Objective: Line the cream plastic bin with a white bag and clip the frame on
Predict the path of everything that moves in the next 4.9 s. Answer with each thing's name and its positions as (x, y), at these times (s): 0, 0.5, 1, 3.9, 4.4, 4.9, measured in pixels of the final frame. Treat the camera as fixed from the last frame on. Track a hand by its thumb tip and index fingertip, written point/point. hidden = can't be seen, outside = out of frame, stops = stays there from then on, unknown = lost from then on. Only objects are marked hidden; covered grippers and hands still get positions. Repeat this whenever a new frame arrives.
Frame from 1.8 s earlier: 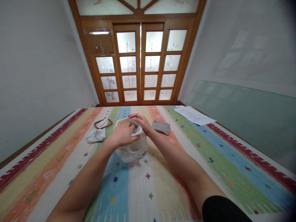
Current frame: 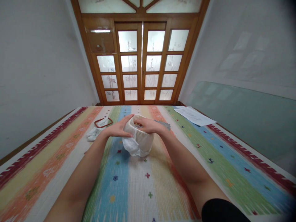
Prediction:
cream plastic bin: (142, 138) (148, 136) (149, 135) (132, 128) stops
white plastic bag: (137, 140) (145, 139) (145, 139) (131, 129) stops
left hand: (133, 137)/(134, 115) (141, 137)/(141, 118) (141, 140)/(141, 116) unknown

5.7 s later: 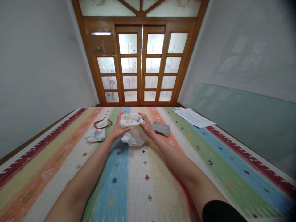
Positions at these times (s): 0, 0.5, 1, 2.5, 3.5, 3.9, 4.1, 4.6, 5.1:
brown bin rim frame: (103, 124) (103, 124) (103, 124) (131, 114) (130, 115) stops
left hand: (131, 128)/(122, 111) (132, 132)/(128, 121) unknown
right hand: (140, 123)/(138, 114) (146, 125)/(146, 124) (143, 122)/(140, 121) (141, 126)/(138, 126) (144, 119)/(142, 117) (142, 115)/(139, 111) (138, 119)/(135, 116) (138, 118)/(135, 113) (141, 115)/(136, 114)

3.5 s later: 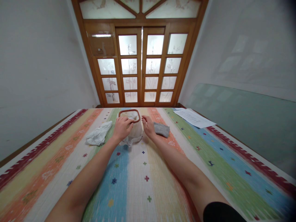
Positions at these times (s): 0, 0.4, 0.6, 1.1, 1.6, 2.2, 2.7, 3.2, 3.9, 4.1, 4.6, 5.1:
cream plastic bin: (134, 128) (133, 130) (133, 129) (130, 128) (132, 128) (133, 128) (133, 128) (133, 129) (136, 129) (137, 129) (136, 126) (127, 120)
white plastic bag: (132, 133) (132, 134) (132, 133) (129, 132) (132, 132) (133, 132) (133, 133) (133, 133) (135, 133) (136, 133) (136, 130) (130, 123)
brown bin rim frame: (129, 116) (131, 118) (130, 118) (128, 117) (130, 117) (131, 118) (131, 118) (131, 119) (135, 118) (135, 118) (133, 117) (122, 113)
folded grey cloth: (161, 129) (161, 129) (161, 129) (161, 129) (161, 129) (161, 129) (161, 129) (161, 129) (161, 129) (161, 129) (161, 129) (153, 131)
left hand: (133, 123)/(135, 122) (135, 124)/(134, 125) (129, 121)/(130, 122) (121, 118)/(122, 113) (122, 119)/(123, 115) (122, 119)/(123, 116) (122, 120)/(124, 116) (123, 121)/(124, 116) (129, 120)/(128, 115) (130, 121)/(127, 116) (129, 122)/(126, 118) (121, 118)/(118, 117)
right hand: (143, 119)/(141, 117) (142, 116)/(138, 111) (137, 119)/(135, 117) (137, 119)/(134, 114) (140, 116)/(135, 114) (140, 117)/(137, 116) (140, 116)/(137, 115) (140, 118)/(139, 118) (144, 118)/(142, 118) (144, 117)/(141, 118) (145, 116)/(143, 114) (152, 126)/(154, 124)

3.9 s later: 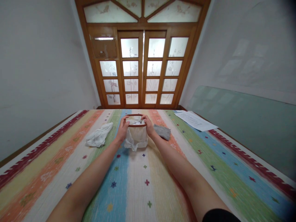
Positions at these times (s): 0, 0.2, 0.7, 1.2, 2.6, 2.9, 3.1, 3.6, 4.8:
cream plastic bin: (136, 131) (137, 131) (137, 128) (128, 122) (128, 120) (128, 120) (128, 120) (127, 120) (114, 117)
white plastic bag: (136, 135) (136, 135) (136, 132) (130, 125) (129, 123) (129, 123) (129, 123) (128, 123) (115, 120)
brown bin rim frame: (136, 120) (136, 120) (133, 119) (123, 115) (128, 113) (128, 113) (128, 113) (127, 113) (113, 112)
folded grey cloth: (162, 132) (162, 132) (162, 132) (154, 133) (111, 122) (102, 126) (92, 129) stops
left hand: (129, 122)/(129, 117) (131, 123)/(128, 118) (129, 123)/(127, 120) (122, 120)/(118, 119) (103, 116)/(105, 114) (95, 120)/(92, 118) (114, 120)/(113, 115) (127, 128)/(118, 119) (116, 126)/(107, 119)
right hand: (145, 120)/(142, 120) (145, 119)/(142, 120) (146, 118)/(144, 116) (153, 128)/(155, 127) (137, 129)/(135, 130) (137, 129)/(137, 131) (146, 124)/(145, 122) (130, 132)/(127, 130) (125, 122)/(126, 115)

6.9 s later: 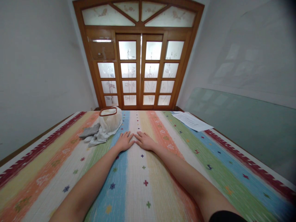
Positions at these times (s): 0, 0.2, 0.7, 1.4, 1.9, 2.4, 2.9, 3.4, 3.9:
cream plastic bin: (110, 120) (110, 120) (110, 120) (110, 120) (110, 120) (110, 120) (110, 120) (112, 119) (117, 122)
white plastic bag: (111, 123) (111, 123) (111, 123) (111, 123) (111, 123) (111, 123) (111, 123) (115, 121) (118, 124)
brown bin rim frame: (108, 112) (108, 112) (108, 112) (108, 112) (108, 112) (108, 112) (108, 112) (110, 111) (114, 114)
left hand: (134, 142)/(134, 135) (134, 141)/(134, 135) (134, 141)/(134, 135) (134, 141)/(134, 135) (128, 134)/(129, 132) (118, 131)/(117, 129) (113, 126)/(109, 120) (114, 122)/(113, 119) (116, 122)/(116, 119)

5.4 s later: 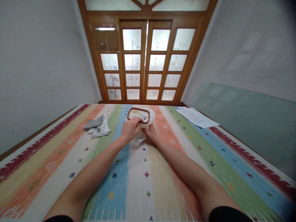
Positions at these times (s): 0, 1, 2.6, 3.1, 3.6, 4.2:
cream plastic bin: (141, 125) (139, 124) (134, 124) stops
white plastic bag: (141, 128) (139, 128) (134, 127) stops
brown bin rim frame: (138, 115) (138, 115) (120, 117) (120, 119) (119, 121) hidden
left hand: (140, 123)/(143, 122) (139, 123)/(142, 120) (120, 119)/(119, 118) unknown

